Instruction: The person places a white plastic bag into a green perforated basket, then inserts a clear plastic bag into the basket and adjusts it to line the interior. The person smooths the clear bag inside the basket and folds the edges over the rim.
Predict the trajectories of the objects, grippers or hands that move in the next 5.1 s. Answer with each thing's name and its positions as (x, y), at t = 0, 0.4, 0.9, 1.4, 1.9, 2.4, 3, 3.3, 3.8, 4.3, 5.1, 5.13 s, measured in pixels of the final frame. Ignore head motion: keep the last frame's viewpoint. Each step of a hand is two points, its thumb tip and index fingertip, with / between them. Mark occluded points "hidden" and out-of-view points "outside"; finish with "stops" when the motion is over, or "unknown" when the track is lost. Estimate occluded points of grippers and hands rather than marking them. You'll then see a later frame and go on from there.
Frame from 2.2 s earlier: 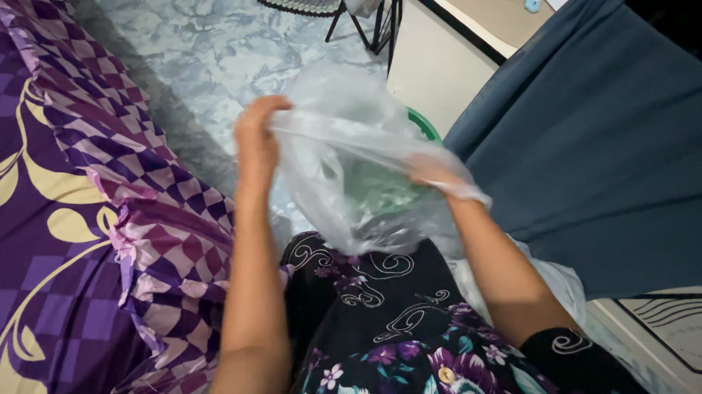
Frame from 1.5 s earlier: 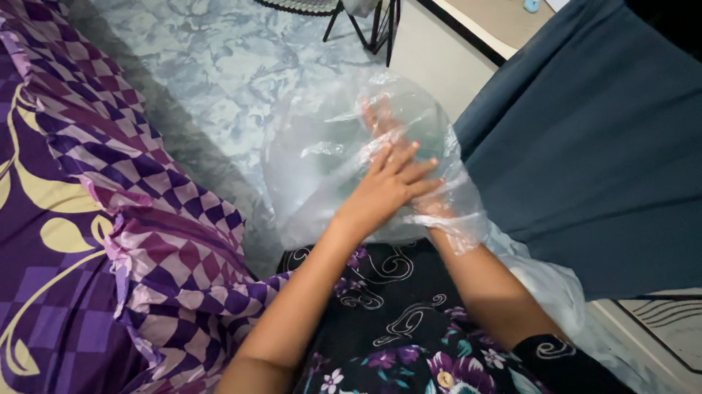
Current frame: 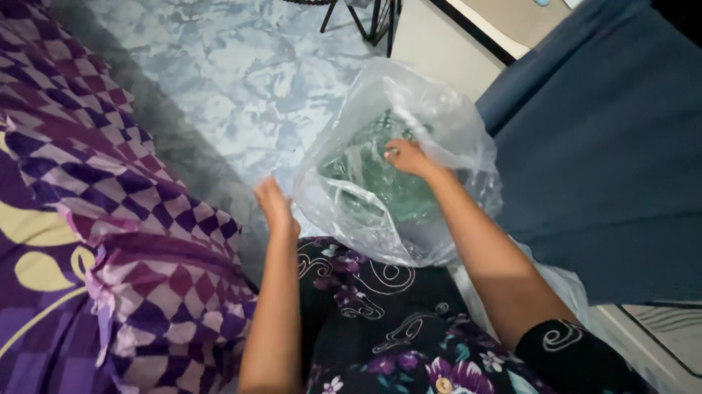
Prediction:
clear plastic bag: (393, 164) (393, 195) (382, 211) (381, 169) (372, 162) (384, 157) (381, 170) (389, 161) (385, 185) (385, 175) (385, 185) (385, 184)
left hand: (274, 176)/(274, 175) (338, 203)/(337, 201) (335, 221)/(324, 210) (328, 170)/(318, 146) (307, 189)/(322, 183) (377, 217)/(386, 185) (343, 215)/(345, 195) (365, 187)/(353, 161) (342, 195)/(324, 171) (341, 177)/(336, 142) (345, 142)/(343, 127) (344, 141)/(342, 128)
right hand: (385, 160)/(387, 151) (358, 209)/(361, 201) (357, 207)/(360, 210) (397, 165)/(385, 175) (419, 209)/(424, 200) (386, 233)/(386, 209) (442, 214)/(434, 198) (420, 198)/(421, 171) (421, 201)/(449, 168) (403, 190)/(407, 170) (402, 131)/(407, 123) (402, 131)/(407, 123)

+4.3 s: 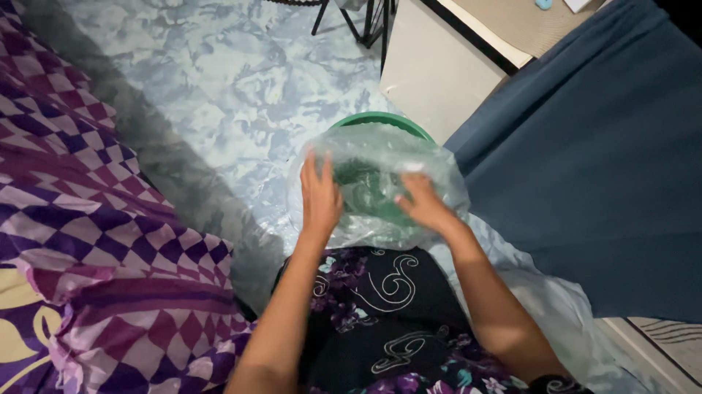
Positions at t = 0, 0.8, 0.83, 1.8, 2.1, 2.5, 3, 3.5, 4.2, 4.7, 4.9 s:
clear plastic bag: (378, 184) (378, 193) (378, 191) (378, 180) (375, 184) (376, 185) (378, 182) (374, 183) (376, 190) (373, 199) (372, 200)
green perforated basket: (381, 175) (375, 184) (375, 184) (374, 181) (374, 181) (374, 181) (373, 180) (371, 180) (374, 188) (373, 201) (372, 200)
left hand: (332, 188)/(326, 152) (335, 147)/(334, 133) (335, 147)/(332, 133) (356, 223)/(350, 216) (331, 231)/(328, 223) (303, 214)/(285, 201) (334, 214)/(311, 184) (339, 217)/(318, 215) (344, 189)/(318, 158) (309, 204)/(306, 164) (309, 204)/(302, 166)
right hand: (397, 198)/(401, 177) (395, 136)/(400, 128) (395, 136)/(400, 128) (376, 223)/(380, 221) (405, 233)/(409, 233) (440, 225)/(442, 213) (421, 204)/(448, 184) (408, 213)/(427, 183) (410, 223)/(438, 189) (430, 187)/(445, 171) (429, 185)/(427, 192)

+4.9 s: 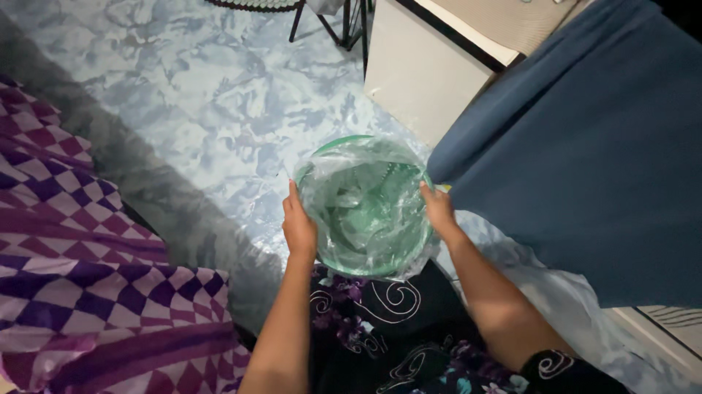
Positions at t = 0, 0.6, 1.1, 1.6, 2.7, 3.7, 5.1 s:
clear plastic bag: (365, 206) (369, 209) (375, 202) (415, 195) (371, 176) (334, 223) (370, 226)
green perforated basket: (365, 206) (369, 209) (373, 202) (411, 204) (368, 185) (338, 246) (370, 228)
left hand: (301, 218)/(289, 180) (303, 221)/(293, 181) (318, 209)/(313, 193) (336, 225)/(325, 203) (297, 216)/(281, 196) (339, 248)/(331, 230) (302, 193)/(294, 173)
right hand: (422, 184)/(421, 191) (384, 156)/(384, 147) (404, 170)/(399, 172) (337, 222)/(334, 213) (358, 217)/(356, 204) (418, 224)/(411, 184) (430, 188)/(432, 154)

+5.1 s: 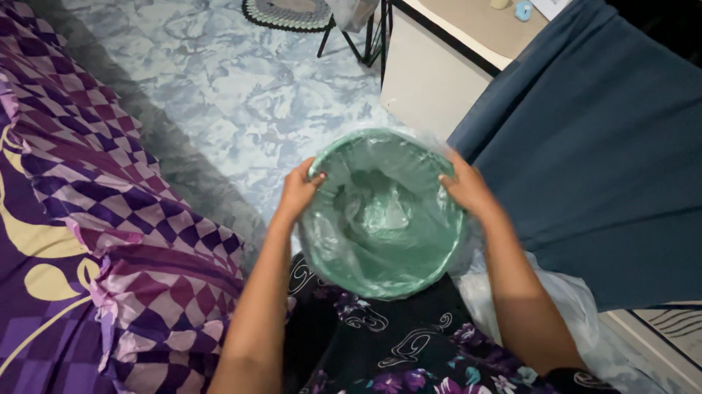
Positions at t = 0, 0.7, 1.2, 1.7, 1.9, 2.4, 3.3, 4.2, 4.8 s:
clear plastic bag: (382, 210) (428, 209) (391, 158) (345, 167) (360, 185) (374, 205) (375, 207) (357, 175) (395, 223)
green perforated basket: (382, 212) (410, 211) (391, 160) (345, 163) (360, 180) (373, 202) (375, 205) (359, 144) (367, 183)
left hand: (324, 175)/(318, 157) (363, 200)/(355, 174) (319, 185)/(314, 177) (300, 197)/(298, 195) (326, 212)/(320, 212) (313, 190)/(302, 188) (321, 196)/(318, 188) (355, 165)/(359, 148) (351, 235)/(349, 218)
right hand: (440, 178)/(443, 148) (357, 165)/(347, 173) (336, 212)/(332, 197) (392, 178)/(387, 164) (412, 197)/(431, 191) (433, 192)/(439, 199) (427, 204)/(434, 190) (374, 174)/(379, 154) (376, 226)/(375, 216)

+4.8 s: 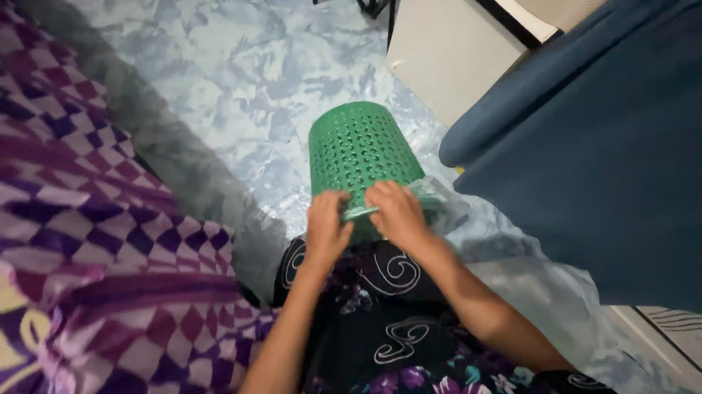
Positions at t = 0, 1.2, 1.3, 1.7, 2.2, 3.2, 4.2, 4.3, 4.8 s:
clear plastic bag: (395, 210) (368, 243) (365, 243) (363, 238) (376, 227) (377, 225) (374, 225) (372, 225) (375, 220)
green perforated basket: (364, 164) (357, 178) (358, 179) (360, 176) (370, 176) (363, 179) (365, 175) stops
left hand: (346, 222)/(344, 205) (331, 239)/(327, 240) (328, 238)/(325, 239) (362, 240)/(380, 227) (325, 208)/(316, 212) (347, 228)/(349, 220) (345, 209)/(349, 205) (347, 208)/(350, 203) (367, 209)/(367, 199)
right hand: (374, 214)/(373, 203) (356, 247)/(359, 243) (359, 236)/(366, 232) (374, 207)/(396, 204) (350, 223)/(351, 207) (386, 203)/(383, 200) (382, 221)/(362, 206) (389, 218)/(368, 206) (385, 203)/(384, 193)

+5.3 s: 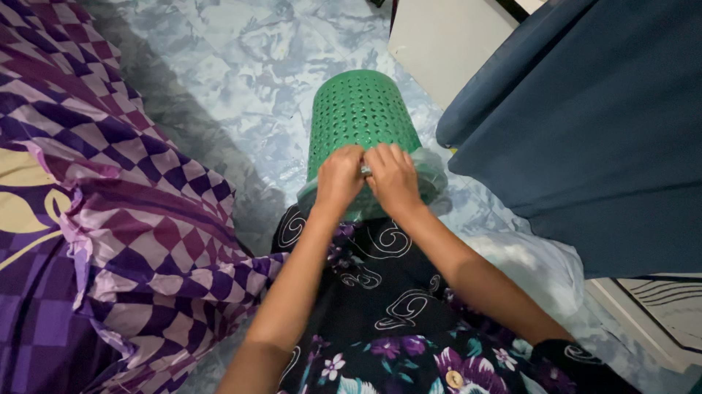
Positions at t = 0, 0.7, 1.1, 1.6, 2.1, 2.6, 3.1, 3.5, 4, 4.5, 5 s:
clear plastic bag: (378, 184) (372, 163) (376, 156) (407, 167) (426, 164) (427, 167) (398, 153) (409, 164) (395, 146) (355, 123) (371, 158)
green perforated basket: (364, 137) (370, 152) (376, 154) (407, 160) (425, 159) (428, 165) (398, 151) (409, 163) (387, 141) (355, 120) (371, 157)
left hand: (360, 167)/(360, 159) (312, 151)/(311, 153) (318, 152)/(316, 155) (332, 161)/(332, 164) (354, 171)/(355, 173) (343, 161)/(344, 162) (325, 160)/(327, 162) (334, 170)/(335, 174) (342, 155)/(341, 156) (305, 157)/(307, 157) (329, 183)/(301, 180)
right hand: (371, 177)/(370, 161) (428, 146)/(439, 124) (363, 165)/(358, 145) (366, 190)/(370, 182) (343, 175)/(337, 176) (356, 165)/(354, 161) (344, 173)/(350, 162) (349, 189)/(350, 182) (378, 200)/(379, 188) (416, 151)/(428, 126) (425, 163)/(433, 127)

